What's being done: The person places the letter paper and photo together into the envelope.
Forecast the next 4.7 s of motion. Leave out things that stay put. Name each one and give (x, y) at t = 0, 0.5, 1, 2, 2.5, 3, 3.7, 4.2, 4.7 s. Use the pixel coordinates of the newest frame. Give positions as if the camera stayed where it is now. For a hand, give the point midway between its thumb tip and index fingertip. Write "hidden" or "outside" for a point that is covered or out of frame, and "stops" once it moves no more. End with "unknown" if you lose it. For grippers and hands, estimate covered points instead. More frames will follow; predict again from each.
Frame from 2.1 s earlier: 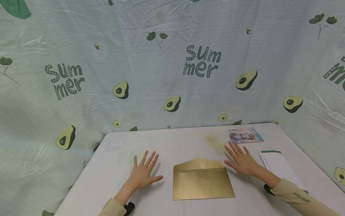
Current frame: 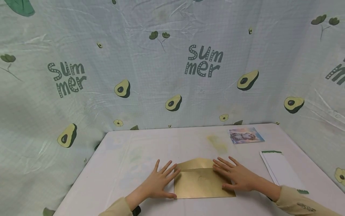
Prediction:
right hand: (215, 176) (216, 177) (216, 178) (216, 178) (219, 176) (229, 157) (237, 130) (237, 132) (237, 133)

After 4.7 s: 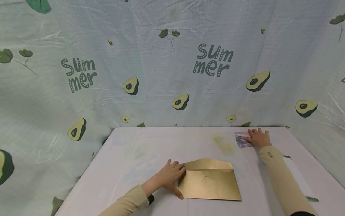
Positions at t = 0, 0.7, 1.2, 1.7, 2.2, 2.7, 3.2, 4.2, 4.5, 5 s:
colorful cat photo: (249, 139) (249, 139) (249, 139) (249, 139) (250, 138) (248, 136) (236, 145) (217, 159) (213, 161) (206, 164)
right hand: (244, 135) (246, 137) (246, 137) (247, 134) (249, 130) (251, 124) (243, 129) (224, 142) (220, 146) (214, 150)

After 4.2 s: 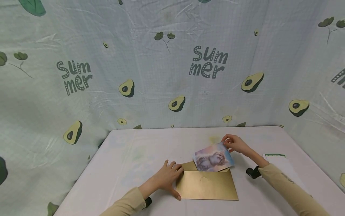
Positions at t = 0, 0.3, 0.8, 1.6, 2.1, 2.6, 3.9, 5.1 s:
colorful cat photo: (213, 158) (209, 160) (203, 164) (205, 167) (204, 169) stops
right hand: (220, 143) (216, 146) (211, 151) (213, 160) (211, 165) (211, 168) (214, 167) (266, 168)

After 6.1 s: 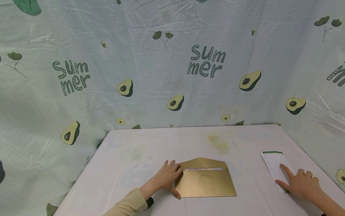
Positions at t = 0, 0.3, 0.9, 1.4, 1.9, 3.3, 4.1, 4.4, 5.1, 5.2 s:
folded white letter paper with green edges: (280, 171) (281, 170) (278, 169) (259, 156) (238, 149) (218, 150) (220, 156) (215, 158) (204, 161) (203, 161)
right hand: (277, 173) (287, 178) (289, 166) (277, 154) (253, 144) (228, 135) (227, 142) (223, 144) (214, 151) (213, 151)

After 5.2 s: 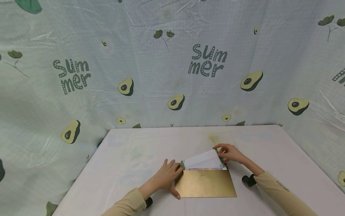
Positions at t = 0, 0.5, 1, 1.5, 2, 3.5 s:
folded white letter paper with green edges: (203, 161) (203, 162) (202, 164) (204, 166) (204, 169) hidden
right hand: (213, 152) (213, 153) (214, 157) (215, 163) (215, 167) (203, 168)

